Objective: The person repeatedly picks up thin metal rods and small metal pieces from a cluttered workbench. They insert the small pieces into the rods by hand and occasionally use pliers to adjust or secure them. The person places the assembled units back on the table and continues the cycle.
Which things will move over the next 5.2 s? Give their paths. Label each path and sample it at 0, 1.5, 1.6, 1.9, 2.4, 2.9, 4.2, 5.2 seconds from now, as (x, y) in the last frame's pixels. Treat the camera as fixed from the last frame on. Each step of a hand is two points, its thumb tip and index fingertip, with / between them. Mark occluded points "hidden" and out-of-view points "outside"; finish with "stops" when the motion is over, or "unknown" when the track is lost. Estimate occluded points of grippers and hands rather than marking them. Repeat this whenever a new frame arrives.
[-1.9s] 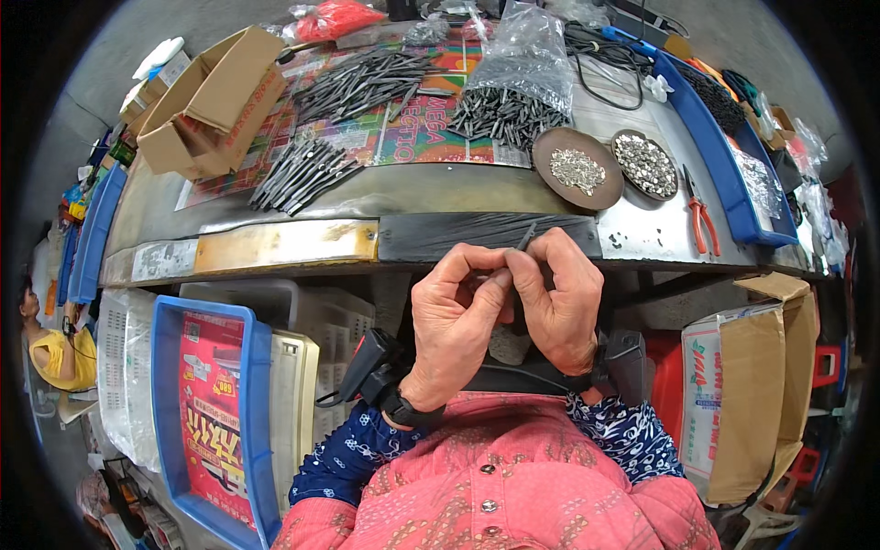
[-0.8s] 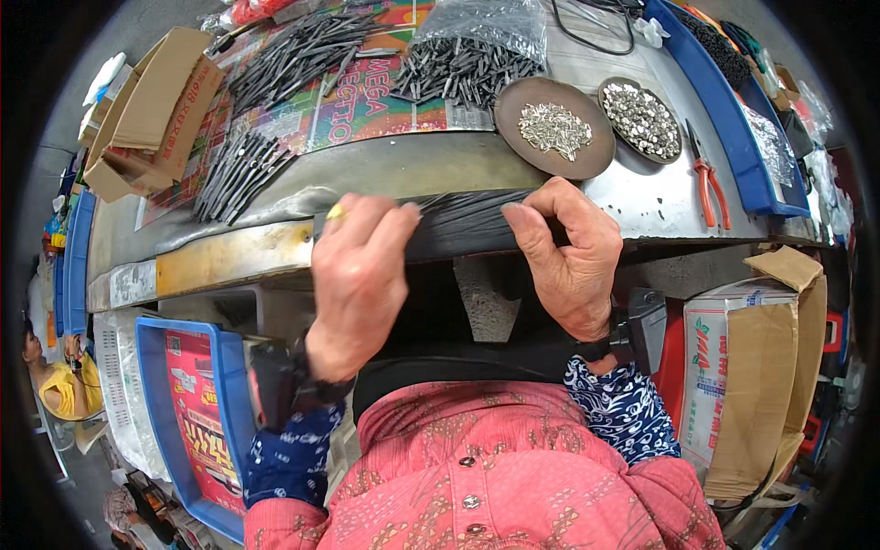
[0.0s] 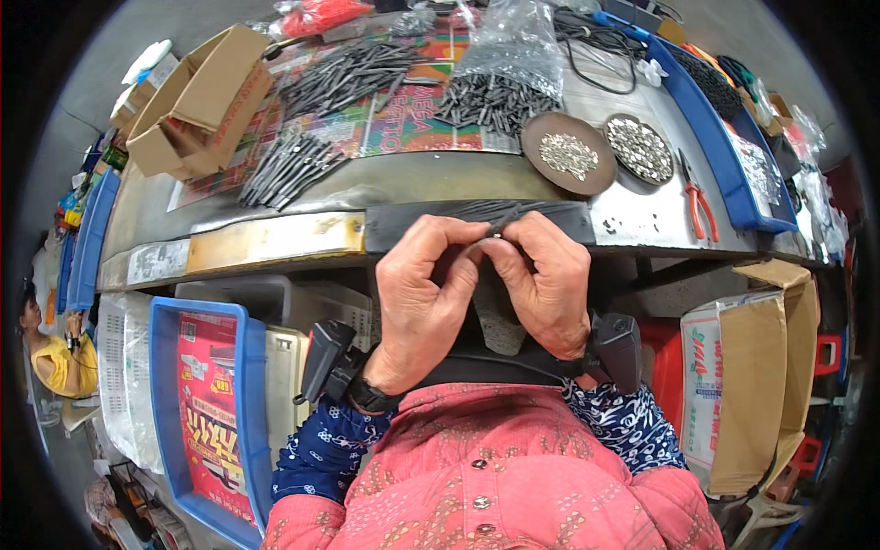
dark metal rod assembly: (492, 231) (318, 171) (319, 171) hidden hidden hidden hidden hidden
tiny silver metal piece: hidden hidden hidden hidden hidden hidden (536, 230) (513, 244)
left hand: (472, 250)/(478, 229) (317, 170)/(316, 165) (319, 169)/(317, 165) (341, 161)/(339, 156) (354, 129)/(349, 128) (387, 95)/(375, 93) (495, 257)/(480, 221) (502, 281)/(496, 253)
right hand: (482, 244)/(496, 235) (567, 198)/(578, 181) (568, 199)/(578, 181) (571, 198)/(579, 177) (570, 196)/(571, 183) (573, 197)/(574, 191) (540, 240)/(542, 223) (523, 247)/(527, 236)

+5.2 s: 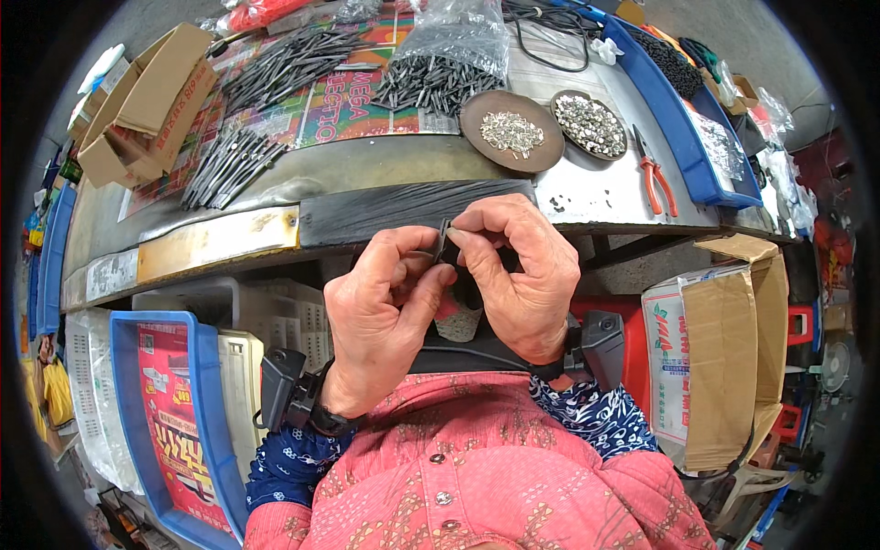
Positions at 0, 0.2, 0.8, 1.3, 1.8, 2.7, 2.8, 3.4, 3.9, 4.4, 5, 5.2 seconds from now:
thin dark metal rod: (439, 250) (440, 246) (440, 245) (441, 245) (437, 244) hidden hidden hidden (381, 208) (425, 228) (441, 245) (439, 247)
short black pointed rod: hidden hidden hidden hidden hidden hidden hidden hidden (417, 186) (432, 225) (449, 234) (447, 236)
left hand: (441, 267)/(433, 238) (436, 267)/(431, 234) (440, 264)/(439, 231) (434, 264)/(434, 233) (433, 263)/(435, 231) (384, 228)/(383, 231) (381, 228)/(379, 233) (375, 227)/(374, 232) (380, 213)/(385, 217) (417, 230)/(424, 235) (431, 250)/(437, 253) (430, 253)/(436, 256)
right hand: (460, 230)/(463, 217) (459, 232)/(464, 221) (459, 230)/(458, 223) (458, 229)/(459, 225) (450, 231)/(458, 222) (467, 121)/(467, 120) (468, 105)/(470, 103) (461, 102)/(465, 98) (432, 193)/(433, 177) (442, 231)/(438, 215) (456, 208)/(450, 208) (454, 210)/(448, 209)

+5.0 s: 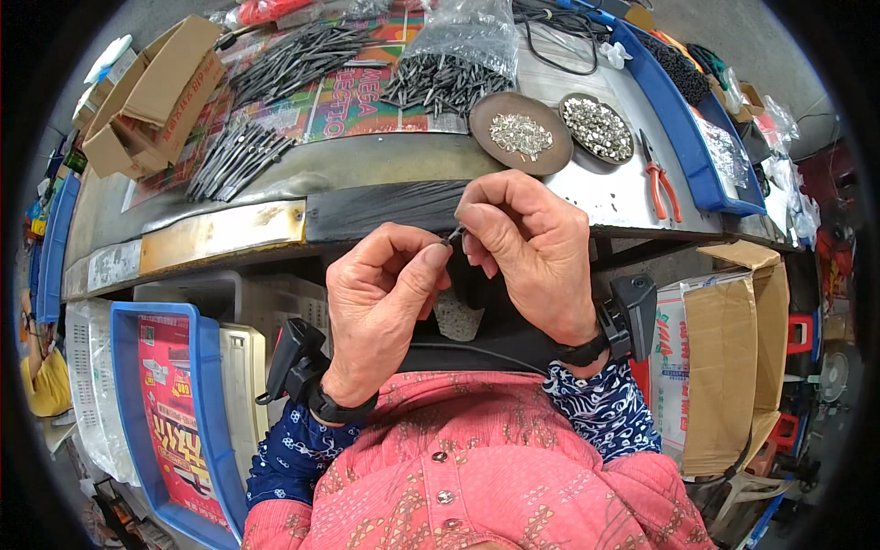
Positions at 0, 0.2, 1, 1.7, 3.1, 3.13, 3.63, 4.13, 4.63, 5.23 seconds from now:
thin dark metal rod: (448, 243) (447, 245) (448, 249) (457, 235) (419, 190) (418, 186) (436, 173) (444, 178) stops
short black pointed rod: (457, 232) (454, 234) (452, 239) (460, 227) (429, 172) (427, 167) (445, 157) (456, 163) stops
red-handled pliers: (656, 173) (656, 173) (656, 173) (656, 173) (654, 169) (653, 169) (662, 170) (510, 136) (615, 140) (603, 122)
left hand: (438, 249)/(443, 252) (437, 251)/(443, 254) (442, 254)/(444, 261) (452, 240)/(451, 248) (416, 198)/(423, 194) (414, 193)/(421, 188) (436, 179)/(440, 170) (441, 183)/(443, 176) (444, 178)/(444, 173) (442, 185)/(447, 178)
right hand: (465, 207)/(458, 207) (462, 208)/(456, 208) (451, 218)/(452, 216) (454, 213)/(454, 206) (637, 175)/(657, 166) (640, 177)/(663, 166) (660, 172)/(677, 166) (519, 169)/(529, 150) (538, 160)/(546, 145) (563, 163)/(588, 130)

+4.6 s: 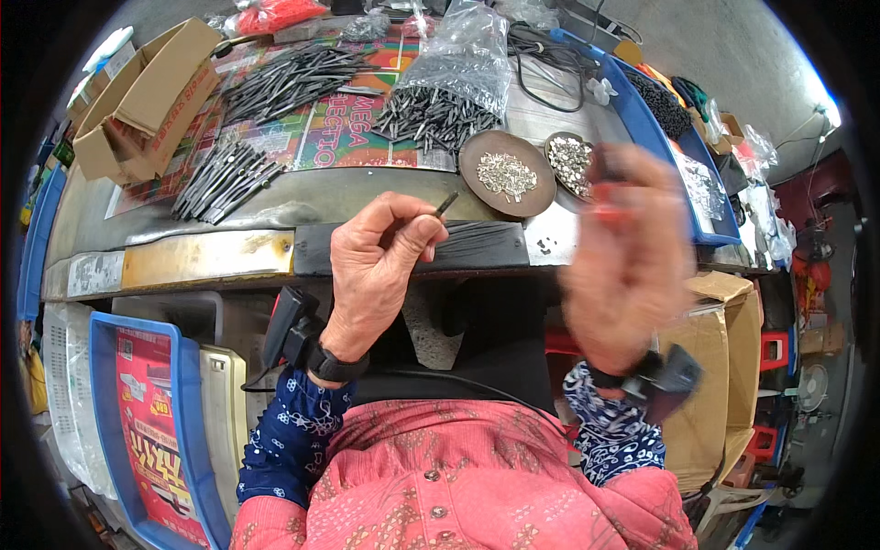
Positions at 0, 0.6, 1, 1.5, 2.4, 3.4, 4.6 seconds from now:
thin dark metal rod: (435, 216) (432, 219) (424, 223) (429, 225) (421, 233) (427, 269) (400, 269)
short black pointed rod: (447, 202) (450, 202) (441, 206) (441, 212) (437, 212) (445, 241) (414, 245)
red-handled pliers: (608, 206) (598, 190) (610, 202) (485, 221) (629, 212) stops
left hand: (434, 219)/(433, 213) (431, 225)/(437, 218) (425, 227)/(431, 219) (424, 229)/(429, 219) (416, 242)/(424, 233) (425, 279)/(428, 257) (396, 279)/(399, 258)
right hand: (530, 213)/(539, 200) (554, 219)/(581, 190) (540, 226)/(570, 201) (484, 239)/(496, 218) (624, 216)/(639, 220) (550, 224)/(557, 211) (513, 219)/(525, 192)

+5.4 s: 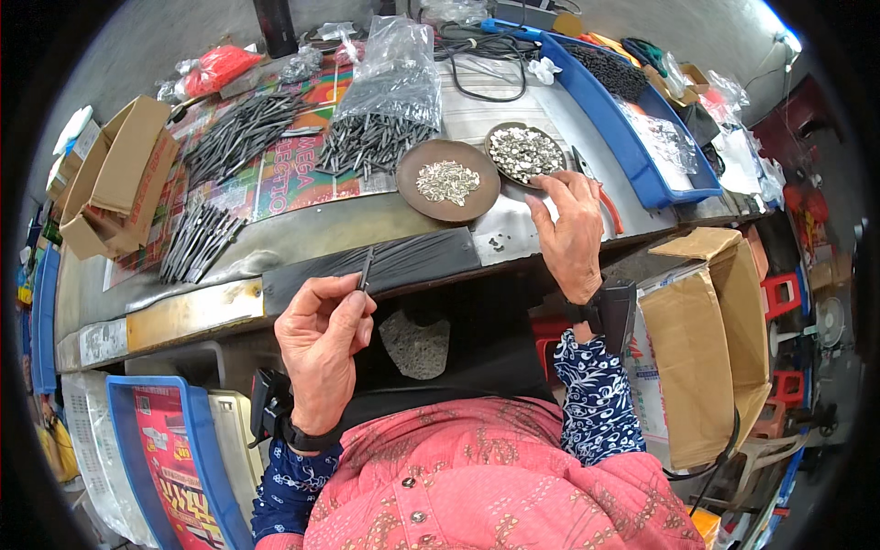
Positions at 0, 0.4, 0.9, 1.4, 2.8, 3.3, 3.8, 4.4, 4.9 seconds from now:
thin dark metal rod: (362, 286) (366, 284) (372, 277) (383, 281) (387, 319) (389, 307) (382, 311) stops
short black pointed rod: (369, 261) (372, 260) (379, 254) (390, 257) (403, 294) (403, 284) (391, 284) stops
left hand: (358, 294)/(358, 278) (361, 292)/(363, 275) (367, 284)/(367, 270) (378, 291)/(377, 276) (383, 327)/(387, 310) (384, 322)/(388, 301) (380, 326)/(381, 309) stops
right hand: (532, 199)/(539, 181) (527, 194)/(529, 175) (530, 186)/(531, 179) (476, 234)/(472, 223) (398, 317)/(422, 280) (401, 307)/(416, 286) (389, 311)/(395, 299) (397, 316)/(401, 297) (396, 313)/(400, 300)

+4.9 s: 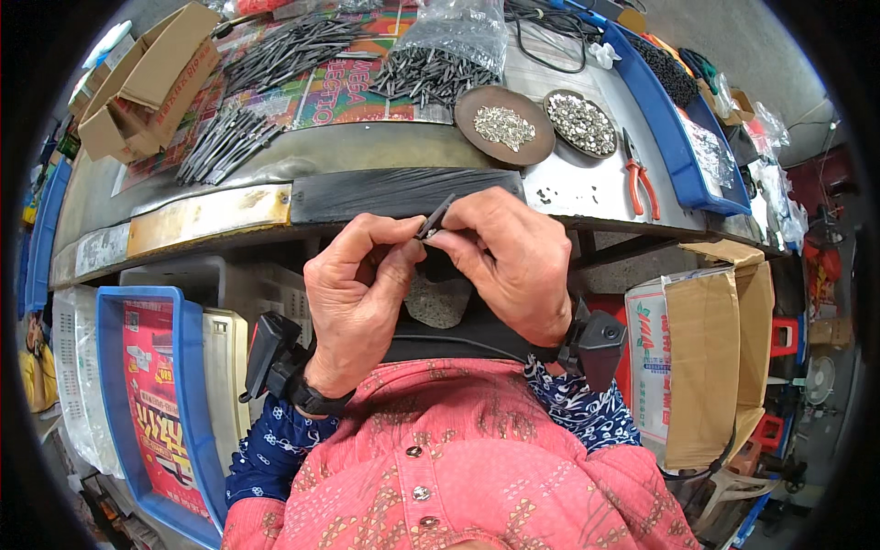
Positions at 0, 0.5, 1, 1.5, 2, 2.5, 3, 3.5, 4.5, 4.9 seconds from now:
thin dark metal rod: (421, 234) (419, 234) (424, 237) (416, 235) (416, 226) (357, 208) (425, 168) (411, 209) (265, 146) hidden
short black pointed rod: (440, 210) (436, 207) (444, 202) (431, 209) (436, 196) (373, 191) (438, 163) (431, 186) hidden hidden
small round silver fastener: (430, 234) (425, 232) (428, 234) (421, 232) hidden hidden hidden (418, 205) hidden hidden
left hand: (412, 246)/(421, 228) (414, 247)/(420, 231) (416, 248)/(422, 230) (410, 245)/(414, 233) (412, 244)/(417, 228) (346, 221)/(347, 208) (398, 188)/(409, 181) (403, 214)/(405, 201) (263, 146)/(264, 135) (374, 298)/(375, 283)
right hand: (440, 237)/(450, 220) (428, 236)/(439, 227) (420, 220)/(466, 148) (409, 239)/(443, 219) (413, 209)/(438, 226) (451, 186)/(471, 192) (459, 178)/(476, 183) (422, 219)/(440, 205) (456, 234)/(474, 230) (471, 245)/(489, 240)

